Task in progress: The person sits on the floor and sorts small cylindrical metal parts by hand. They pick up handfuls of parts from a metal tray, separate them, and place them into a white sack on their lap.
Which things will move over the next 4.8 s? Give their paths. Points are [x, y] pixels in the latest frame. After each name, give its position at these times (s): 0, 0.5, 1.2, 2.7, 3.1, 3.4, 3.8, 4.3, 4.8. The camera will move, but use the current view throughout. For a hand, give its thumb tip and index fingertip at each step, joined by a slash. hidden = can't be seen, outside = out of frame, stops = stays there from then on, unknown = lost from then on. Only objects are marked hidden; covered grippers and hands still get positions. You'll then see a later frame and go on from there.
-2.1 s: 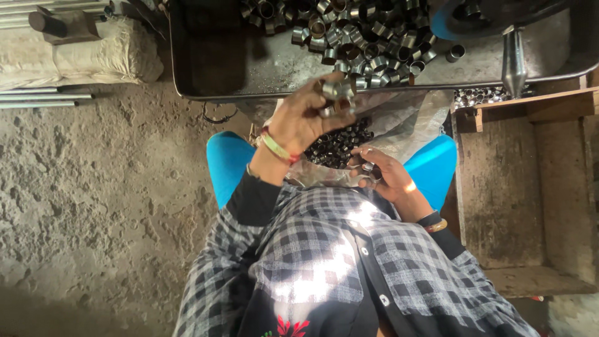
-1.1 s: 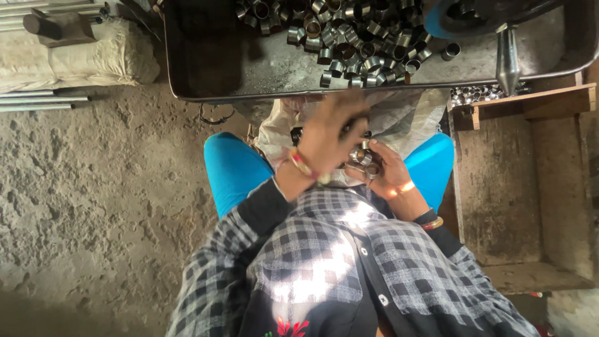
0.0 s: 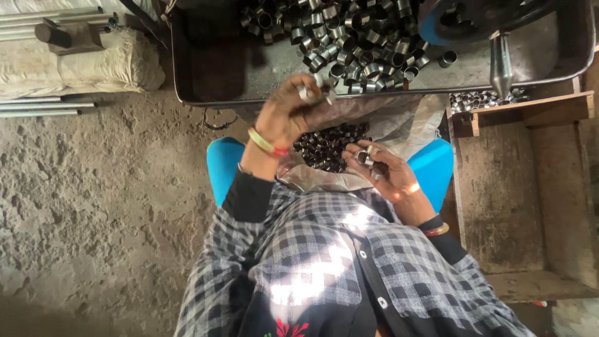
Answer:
handful of shiny metal rings: [370, 163] [366, 133] [408, 157] [385, 167] [385, 166] [384, 166] [387, 166] [379, 167] [379, 174]
handful of shiny metal rings: [316, 92] [331, 134] hidden hidden hidden hidden hidden hidden hidden
handful of shiny metal rings: hidden hidden hidden [334, 110] [343, 123] [331, 136] hidden hidden hidden
left hand: [308, 92]/[311, 86] [312, 133]/[328, 117] [335, 115]/[341, 109] [320, 110]/[342, 92] [322, 122]/[344, 105] [343, 133]/[349, 110] [309, 38]/outside [294, 61]/[289, 45] [248, 27]/[263, 29]
right hand: [373, 151]/[360, 143] [367, 145]/[365, 110] [407, 135]/[395, 131] [388, 144]/[369, 150] [388, 143]/[370, 148] [389, 140]/[369, 149] [391, 143]/[371, 151] [379, 143]/[362, 149] [380, 152]/[364, 156]

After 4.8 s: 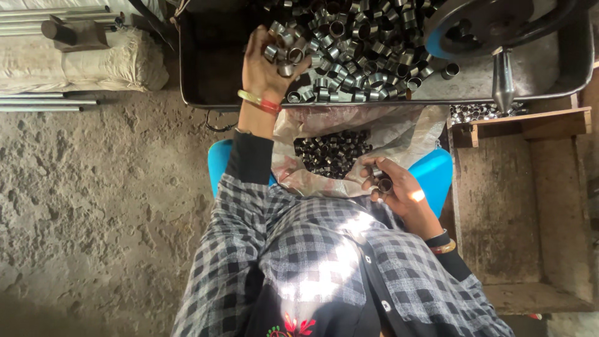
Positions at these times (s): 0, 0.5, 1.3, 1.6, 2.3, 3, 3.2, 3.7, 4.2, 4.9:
handful of shiny metal rings: [380, 180] [377, 181] [377, 180] [379, 181] [368, 172] [365, 178] [364, 175] [369, 178] [375, 174] [375, 175]
handful of shiny metal rings: [285, 54] [315, 78] [343, 121] hidden hidden hidden hidden hidden hidden hidden
handful of shiny metal rings: hidden hidden [277, 87] [277, 87] [277, 87] [281, 80] [297, 75] [276, 59] [328, 130] hidden
left hand: [260, 31]/[273, 33] [307, 92]/[317, 55] [328, 135]/[347, 105] [321, 151]/[330, 138] [321, 99]/[333, 91] [302, 91]/[284, 57] [306, 89]/[312, 66] [262, 41]/[272, 33] [306, 110]/[330, 106] [287, 48]/[287, 34]

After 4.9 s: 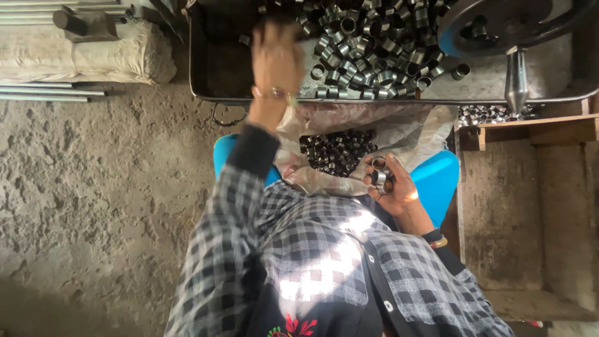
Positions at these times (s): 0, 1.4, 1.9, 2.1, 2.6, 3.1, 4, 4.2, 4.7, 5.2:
handful of shiny metal rings: [380, 175] [377, 173] [375, 175] [376, 175] [379, 175] [378, 176] [380, 176] [378, 175] [377, 172] [364, 155]
handful of shiny metal rings: hidden [293, 44] [326, 78] [335, 92] [355, 119] [355, 125] [335, 149] [341, 143] [336, 153] [348, 154]
left hand: [294, 45]/[295, 30] [272, 33]/[279, 27] [315, 86]/[323, 60] [325, 95]/[336, 75] [343, 113]/[355, 102] [346, 121]/[359, 110] [328, 150]/[339, 135] [340, 153]/[345, 139] [338, 146]/[344, 137] [348, 136]/[367, 141]
right hand: [390, 154]/[369, 160] [388, 154]/[368, 161] [385, 154]/[365, 161] [385, 154]/[366, 161] [388, 155]/[372, 164] [388, 155]/[376, 166] [389, 158]/[378, 166] [387, 156]/[373, 162] [387, 152]/[373, 156] [374, 160]/[364, 133]

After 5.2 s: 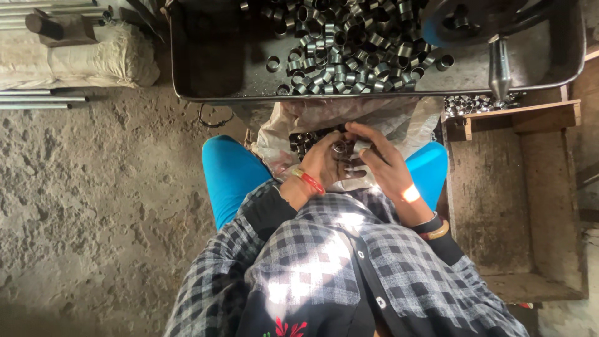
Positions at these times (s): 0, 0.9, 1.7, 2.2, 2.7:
handful of shiny metal rings: [354, 150] hidden [403, 153] [403, 157] [395, 158]
handful of shiny metal rings: hidden hidden [295, 67] [277, 52] [325, 133]
left hand: [337, 131]/[356, 136] [327, 130]/[334, 124] [289, 86]/[296, 56] [262, 43]/[273, 34] [309, 121]/[321, 121]
right hand: [363, 154]/[352, 128] [404, 140]/[400, 125] [414, 141]/[404, 139] [410, 144]/[402, 144] [402, 146]/[393, 147]

